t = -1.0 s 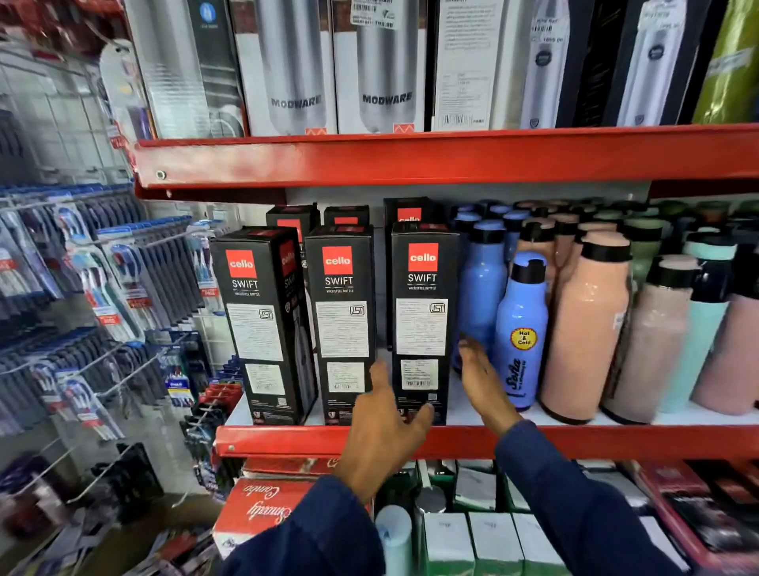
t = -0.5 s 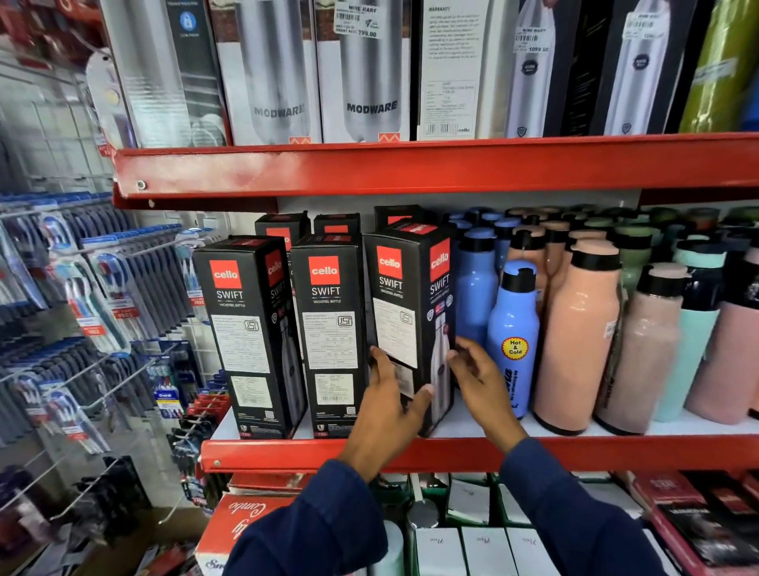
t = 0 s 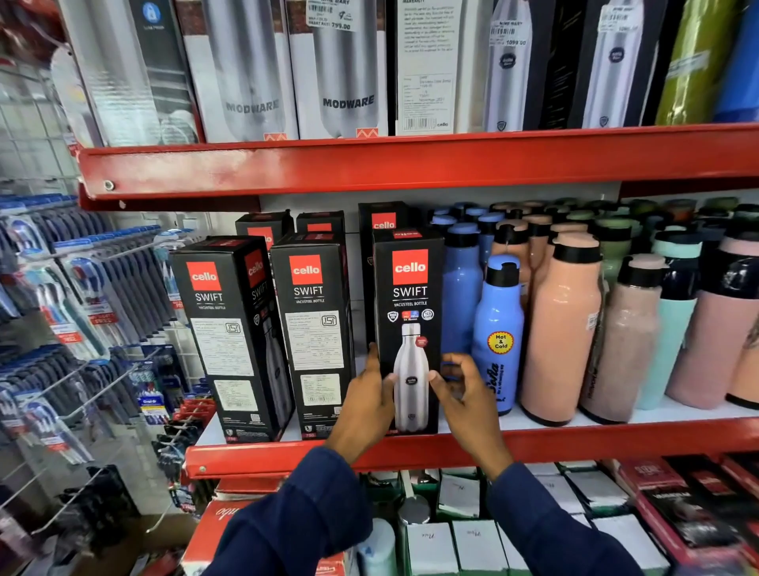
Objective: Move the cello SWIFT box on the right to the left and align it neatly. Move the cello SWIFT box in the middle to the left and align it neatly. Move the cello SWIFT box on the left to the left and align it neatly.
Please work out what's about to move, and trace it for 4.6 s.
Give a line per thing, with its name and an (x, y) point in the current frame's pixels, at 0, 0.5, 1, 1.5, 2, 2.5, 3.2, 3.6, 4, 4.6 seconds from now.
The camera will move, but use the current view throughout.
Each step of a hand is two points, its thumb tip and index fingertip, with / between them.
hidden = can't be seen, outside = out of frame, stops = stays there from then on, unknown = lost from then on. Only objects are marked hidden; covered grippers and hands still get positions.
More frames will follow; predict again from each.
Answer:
black cello SWIFT bottle box: (313, 335) (313, 335) (310, 330) (296, 322) (323, 315) (323, 333) stops
black cello SWIFT bottle box: (232, 338) (232, 338) (232, 338) (232, 338) (232, 338) (232, 338) (230, 332) (197, 325) (229, 333) (240, 338)
left hand: (392, 372)/(378, 335) (314, 383)/(289, 361) (326, 380)/(283, 350) (318, 388)/(265, 340) (300, 371)/(291, 328) (303, 404)/(289, 368) (240, 395)/(213, 364) (204, 393)/(182, 348) (212, 389)/(221, 350) (222, 424)/(220, 406)
right hand: (430, 374)/(438, 359) (401, 396)/(396, 380) (352, 398)/(349, 359) (371, 392)/(365, 355) (344, 385)/(356, 353) (350, 410)/(359, 373) (261, 407)/(258, 371) (240, 392)/(256, 358) (247, 399)/(264, 372) (263, 433)/(275, 398)

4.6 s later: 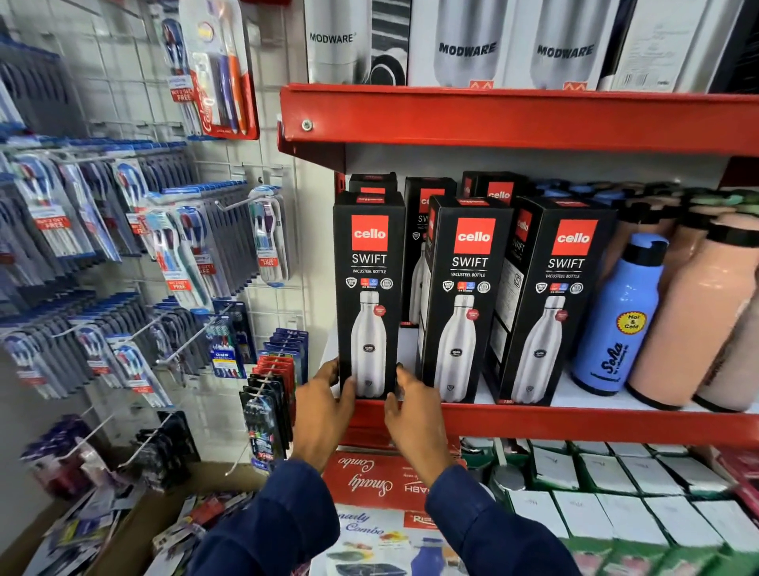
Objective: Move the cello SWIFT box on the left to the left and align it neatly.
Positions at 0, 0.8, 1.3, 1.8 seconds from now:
black cello SWIFT bottle box: (465, 299) (465, 299) (455, 299) (449, 298)
left hand: (351, 378)/(344, 362) (393, 401)/(398, 376) (442, 399)/(417, 366) (437, 402)/(419, 372)
right hand: (392, 391)/(398, 359) (476, 411)/(475, 391) (475, 408)/(474, 379) (503, 413)/(495, 389)

